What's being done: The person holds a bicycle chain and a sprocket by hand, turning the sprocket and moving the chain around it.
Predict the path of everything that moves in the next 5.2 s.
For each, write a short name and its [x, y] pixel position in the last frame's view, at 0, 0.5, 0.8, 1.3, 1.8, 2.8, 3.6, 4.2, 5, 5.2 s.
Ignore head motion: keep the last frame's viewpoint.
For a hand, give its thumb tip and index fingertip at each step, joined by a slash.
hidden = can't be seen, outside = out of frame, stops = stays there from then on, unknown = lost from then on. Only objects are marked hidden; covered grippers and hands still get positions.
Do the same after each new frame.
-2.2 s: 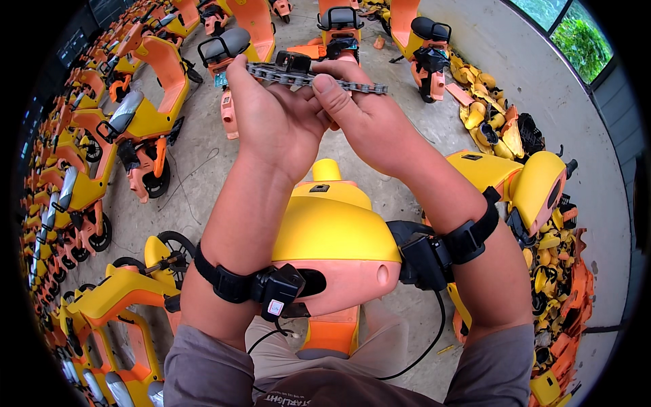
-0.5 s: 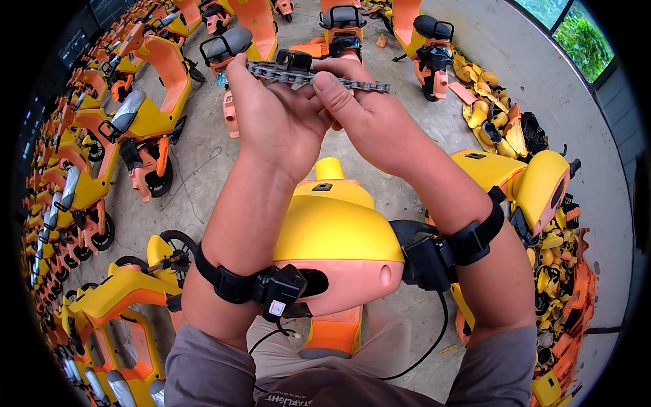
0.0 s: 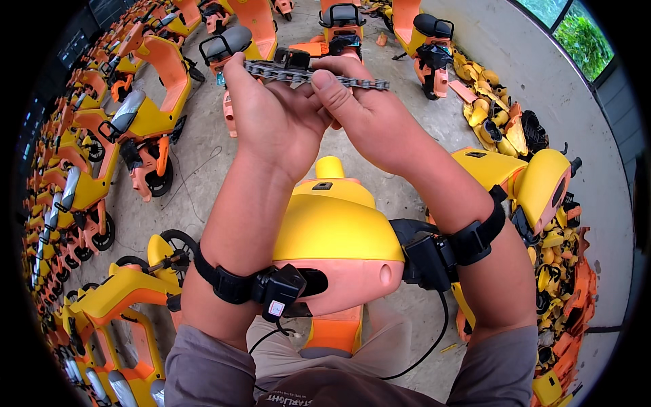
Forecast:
black sprocket with metal bicycle chain: [294, 69] [294, 69] [294, 69] [294, 69] [293, 69] [293, 69] [296, 69] [296, 68] [273, 68] [252, 66]
left hand: [237, 50]/[310, 43] [237, 50]/[309, 43] [239, 50]/[309, 45] [237, 50]/[308, 44] [238, 49]/[307, 46] [239, 48]/[308, 47] [239, 49]/[311, 46] [252, 53]/[313, 48] [220, 61]/[280, 53] [200, 69]/[260, 60]
right hand: [318, 81]/[317, 75] [317, 80]/[317, 74] [317, 81]/[318, 74] [316, 80]/[318, 76] [316, 79]/[317, 76] [315, 80]/[319, 75] [316, 80]/[322, 74] [321, 80]/[338, 59] [334, 152]/[343, 83] [316, 175]/[310, 122]

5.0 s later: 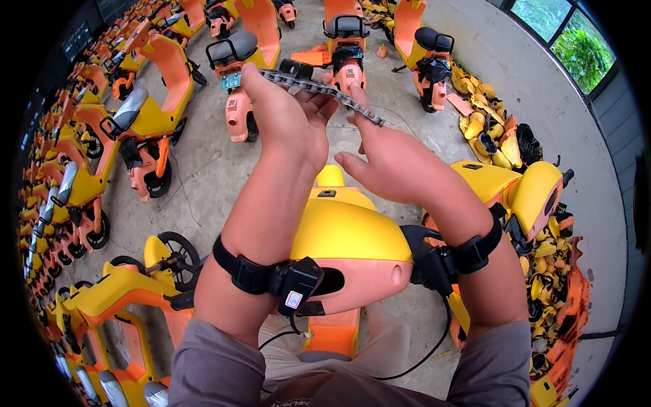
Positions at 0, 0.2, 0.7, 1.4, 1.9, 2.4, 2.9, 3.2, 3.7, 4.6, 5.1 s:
black sprocket with metal bicycle chain: [298, 78] [279, 75] [330, 82] [341, 80] [348, 72] [345, 71] [340, 59] [337, 56] [323, 79] [313, 83] [304, 69]
left hand: [249, 66]/[304, 64] [228, 72]/[286, 69] [283, 54]/[350, 62] [299, 52]/[354, 61] [297, 47]/[344, 44] [347, 55]/[353, 49] [343, 61]/[349, 36] [355, 72]/[350, 42] [347, 80]/[354, 86] [342, 88]/[356, 92] [340, 78]/[351, 76]
right hand: [350, 161]/[360, 97] [334, 181]/[329, 132] [341, 109]/[363, 81] [337, 126]/[373, 79] [346, 125]/[388, 63] [350, 128]/[385, 74] [338, 115]/[370, 119] [342, 115]/[367, 124] [335, 117]/[356, 131] [329, 122]/[350, 124] [331, 120]/[349, 118]

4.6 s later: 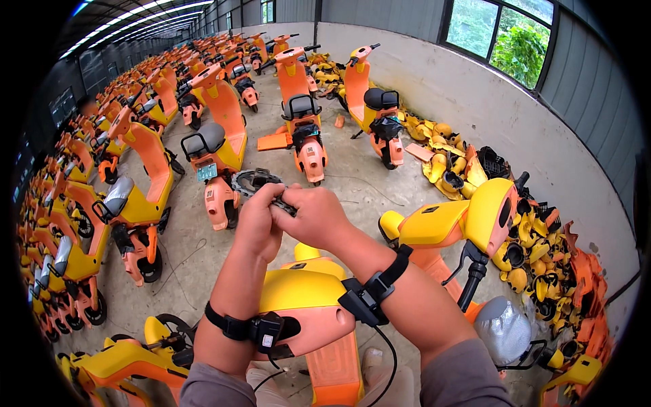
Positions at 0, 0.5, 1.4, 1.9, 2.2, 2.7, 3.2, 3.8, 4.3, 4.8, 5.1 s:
black sprocket with metal bicycle chain: [258, 184] [249, 177] [292, 180] [290, 187] [290, 174] [301, 169] [317, 164] [329, 163] [320, 169] stops
left hand: [279, 185]/[291, 184] [274, 179]/[283, 174] [306, 208]/[313, 204] [307, 206]/[314, 201] [296, 196]/[288, 182] [303, 202]/[297, 190] [318, 203]/[303, 181] [327, 201]/[304, 168] [323, 205]/[298, 189] [325, 198]/[317, 192] [319, 199]/[318, 194]
right hand: [273, 211]/[290, 209] [272, 211]/[286, 206] [312, 153]/[287, 171] [297, 163]/[302, 159] [275, 195]/[290, 162] [275, 185]/[306, 152] [312, 151]/[315, 145] [363, 136]/[319, 142] [335, 144]/[314, 149] [329, 150]/[315, 143] [321, 151]/[316, 140]

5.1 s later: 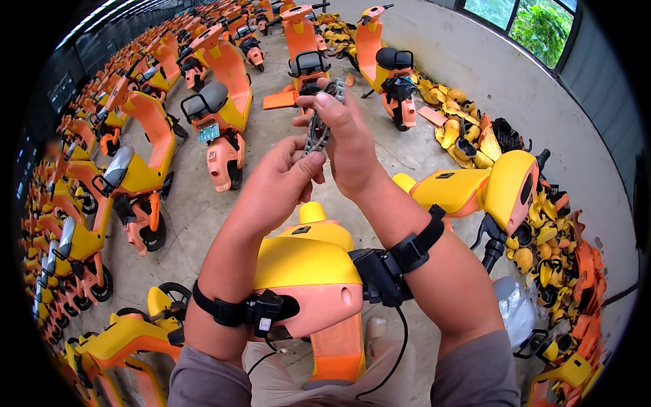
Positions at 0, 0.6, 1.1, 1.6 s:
black sprocket with metal bicycle chain: [323, 114] [320, 110] [309, 117] [308, 123]
left hand: [323, 155]/[321, 149] [316, 151]/[319, 157] [313, 169]/[309, 171] [321, 175]/[315, 173]
right hand: [325, 95]/[320, 86] [313, 94]/[310, 93] [281, 124]/[306, 107] [276, 139]/[305, 104]

